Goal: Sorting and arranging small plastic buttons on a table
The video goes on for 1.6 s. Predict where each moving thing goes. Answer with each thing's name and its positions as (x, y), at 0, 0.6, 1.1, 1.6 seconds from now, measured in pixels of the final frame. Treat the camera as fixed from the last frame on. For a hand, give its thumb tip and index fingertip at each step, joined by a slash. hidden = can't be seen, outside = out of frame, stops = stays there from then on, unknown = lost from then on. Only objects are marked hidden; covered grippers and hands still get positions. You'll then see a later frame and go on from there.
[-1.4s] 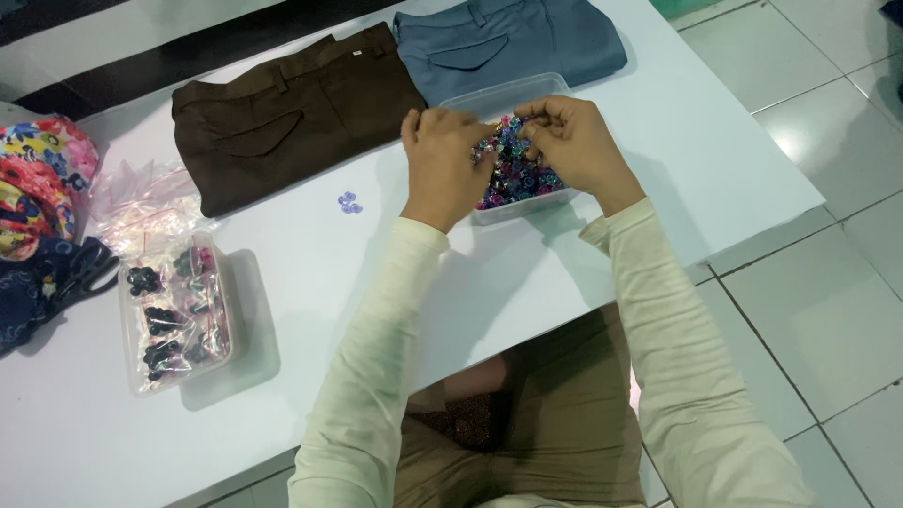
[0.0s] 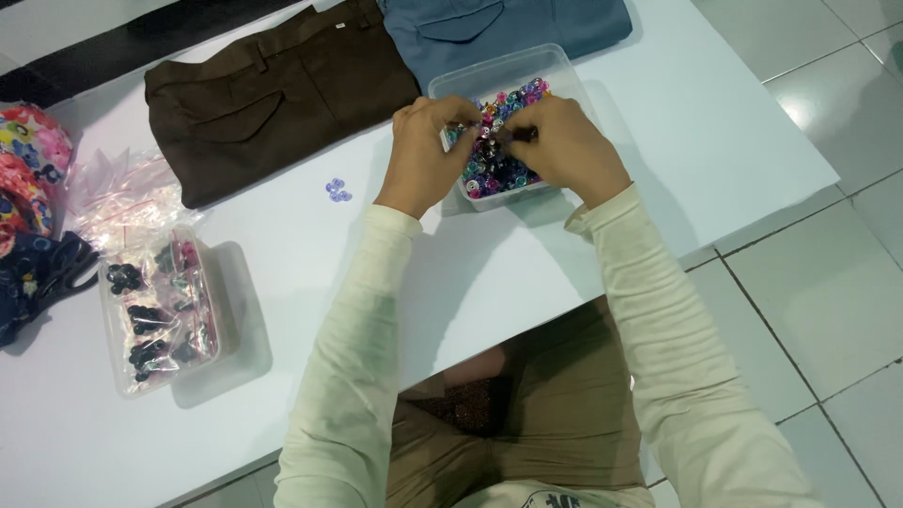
left hand: (474, 133)/(482, 120) (467, 124)/(475, 111) (456, 127)/(462, 111) (442, 146)/(449, 130)
right hand: (511, 146)/(503, 130) (522, 128)/(512, 115) (518, 140)/(509, 131) (518, 122)/(512, 115)

